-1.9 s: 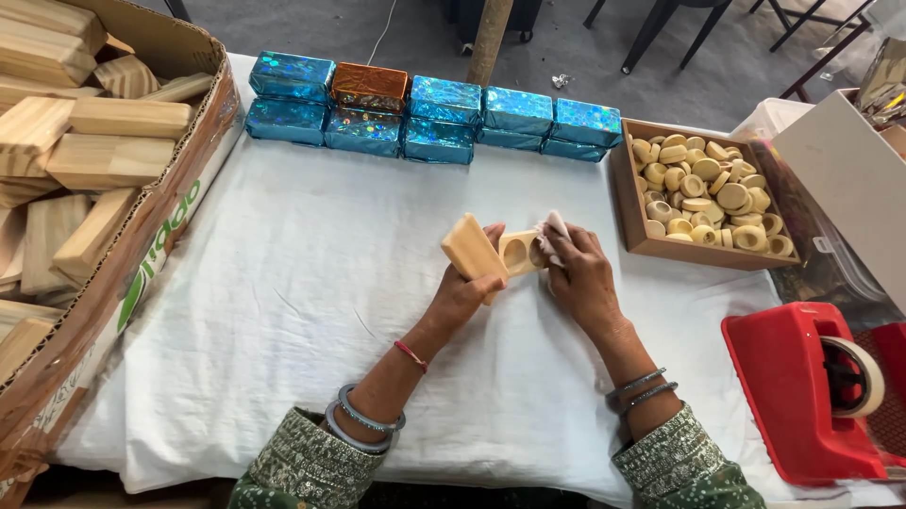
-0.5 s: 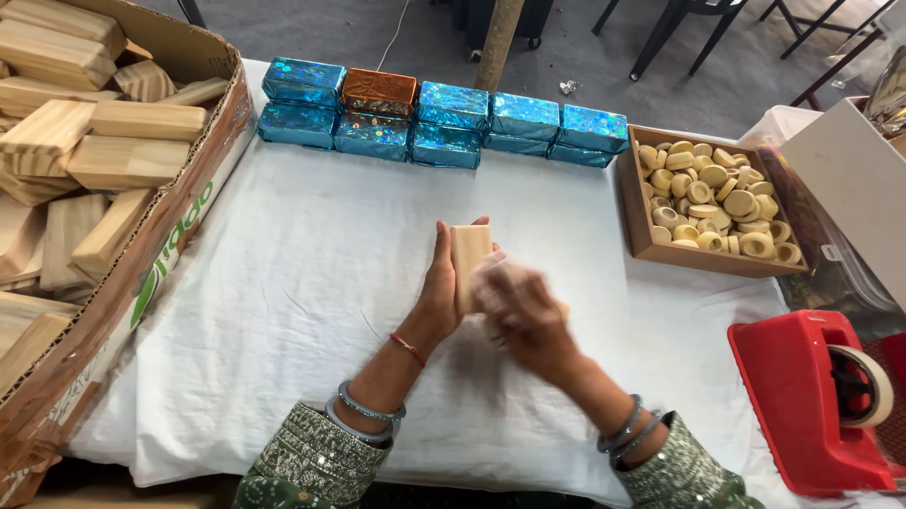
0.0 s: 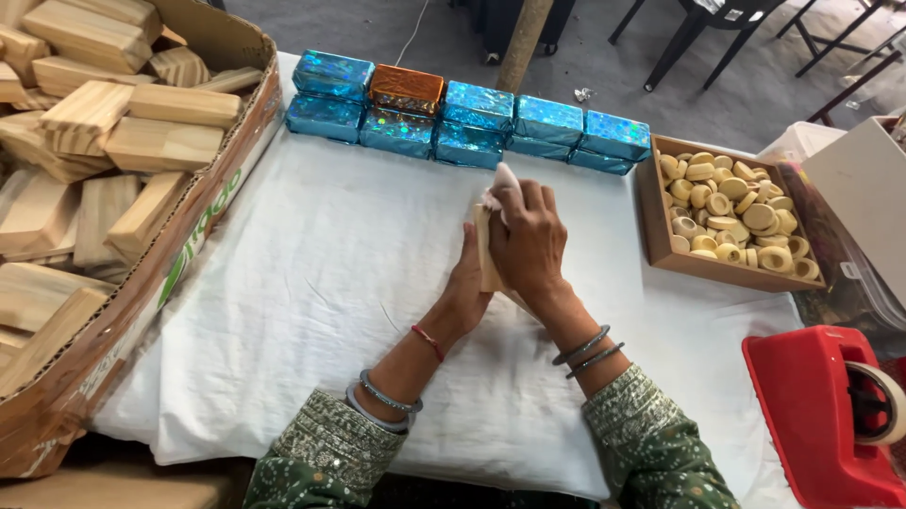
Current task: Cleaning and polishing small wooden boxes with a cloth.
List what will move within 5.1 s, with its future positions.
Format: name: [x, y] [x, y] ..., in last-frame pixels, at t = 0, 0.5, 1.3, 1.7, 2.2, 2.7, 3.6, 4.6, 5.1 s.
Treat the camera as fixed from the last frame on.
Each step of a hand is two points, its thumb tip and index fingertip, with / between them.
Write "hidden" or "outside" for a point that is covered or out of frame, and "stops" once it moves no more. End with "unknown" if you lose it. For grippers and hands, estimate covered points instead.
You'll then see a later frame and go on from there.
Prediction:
wooden box with swivel lid and two round recesses: [488, 260] [504, 268] [530, 318] [505, 328] [532, 296] [575, 264] [503, 322] [509, 290] [517, 282]
pale pink polishing cloth: [503, 187] [543, 278] [551, 273] [569, 261] [580, 281] [565, 270] [541, 267] [563, 286] [555, 283]
left hand: [464, 228]/[499, 218] [473, 222]/[504, 241] [506, 239]/[523, 258] [508, 239]/[518, 267] [543, 284]/[542, 280] [550, 308]/[541, 300] [518, 296]/[510, 288] [519, 279]/[512, 221] [518, 264]/[498, 220]
right hand: [492, 213]/[492, 187] [524, 284]/[521, 268] [549, 274]/[550, 268] [549, 269]/[546, 251] [591, 239]/[589, 230] [558, 267]/[568, 250] [556, 259]/[550, 234] [553, 250]/[557, 238] [547, 251]/[565, 236]

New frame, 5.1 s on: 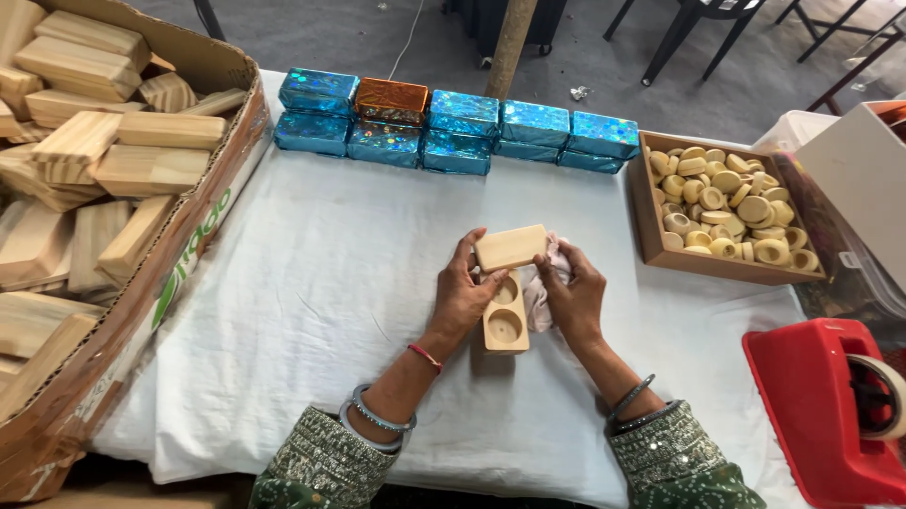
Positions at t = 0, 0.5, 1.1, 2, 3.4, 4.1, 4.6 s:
wooden box with swivel lid and two round recesses: [507, 288] [516, 288] [485, 290] [461, 253] [489, 267] [499, 280] [499, 278]
pale pink polishing cloth: [545, 287] [547, 259] [517, 273] [506, 282] [627, 317] stops
left hand: [506, 271]/[484, 227] [496, 254]/[495, 247] [472, 245]/[475, 246] [426, 233]/[419, 227] [497, 294]/[483, 250] [503, 317]/[502, 266] [506, 316]/[506, 262]
right hand: [534, 256]/[553, 239] [541, 256]/[557, 244] [536, 289]/[519, 263] [473, 321]/[503, 273] [576, 279]/[586, 258] [594, 257]/[594, 255] [563, 272]/[569, 268]

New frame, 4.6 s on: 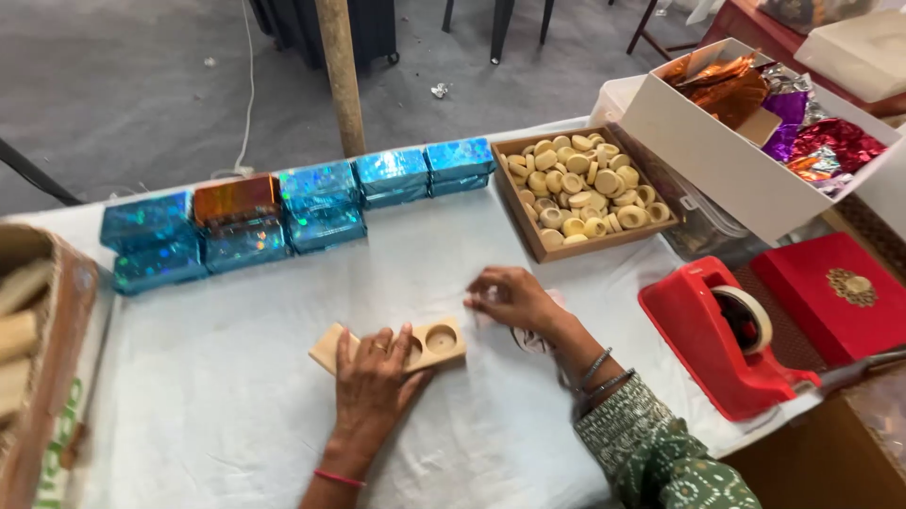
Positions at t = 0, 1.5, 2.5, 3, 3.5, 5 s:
wooden box with swivel lid and two round recesses: [402, 346] [346, 355] stops
pale pink polishing cloth: [531, 335] [502, 315] [471, 354] [493, 374] [481, 375] [486, 366]
left hand: [425, 375]/[406, 321] [450, 361]/[450, 346] [447, 341]/[468, 324] [459, 357]/[459, 329] [437, 343]/[457, 348] [464, 356]/[474, 337]
right hand: [466, 308]/[472, 298] [501, 322]/[497, 299] [467, 348]/[455, 333] [472, 354]/[460, 342] [465, 361]/[454, 352] [474, 346]/[459, 325]

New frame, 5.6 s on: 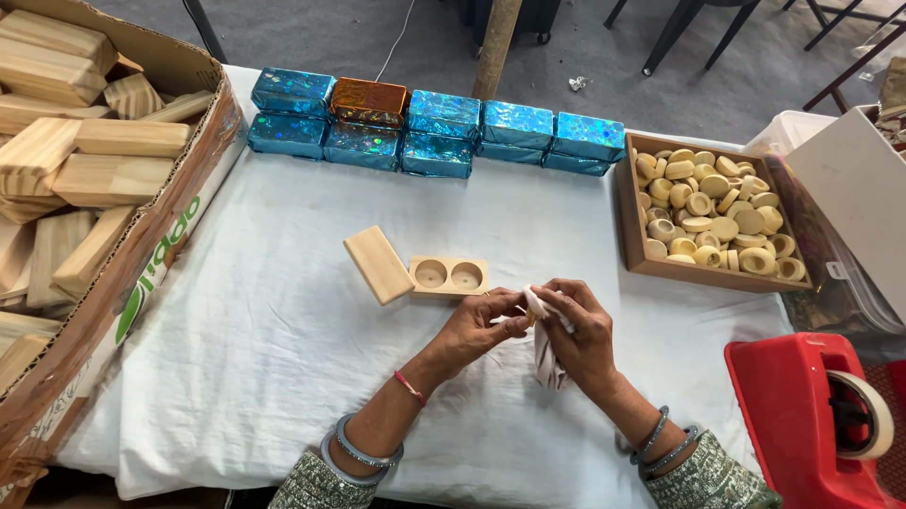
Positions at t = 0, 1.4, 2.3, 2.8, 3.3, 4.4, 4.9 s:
pale pink polishing cloth: [546, 339] [542, 343] [552, 367] [544, 353] [544, 346] [544, 351] [543, 361]
small round wooden cap: [525, 312] [522, 306] [515, 301] [519, 307] [522, 309] [511, 294] [517, 303]
left hand: [528, 318]/[542, 305] [524, 321]/[533, 300] [522, 318]/[522, 285] [519, 317]/[529, 301] [519, 316]/[530, 298] [509, 305]/[518, 286] [524, 322]/[525, 291]
right hand: [541, 312]/[534, 286] [537, 309]/[531, 286] [533, 320]/[524, 309] [532, 311]/[529, 288] [534, 312]/[531, 285] [534, 311]/[536, 296] [532, 318]/[524, 297]

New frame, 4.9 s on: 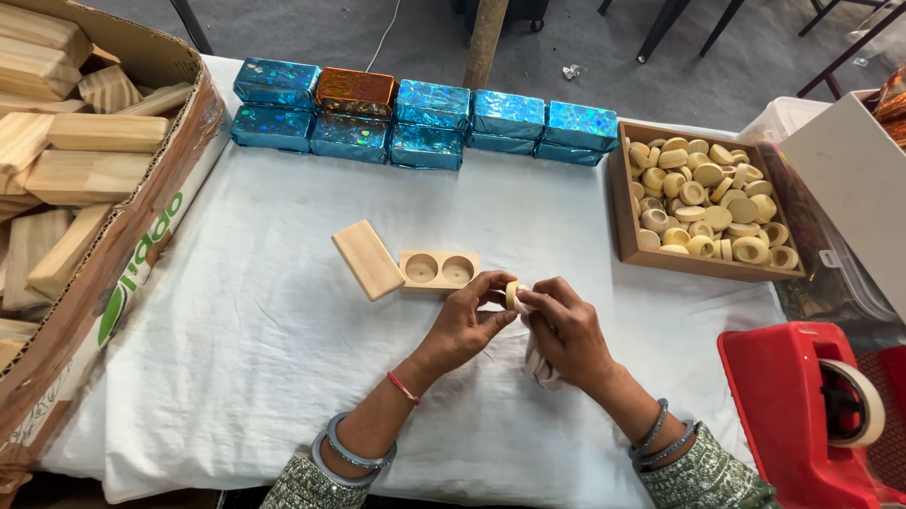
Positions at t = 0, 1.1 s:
left hand: [519, 315]/[520, 284] [502, 289]/[514, 308]

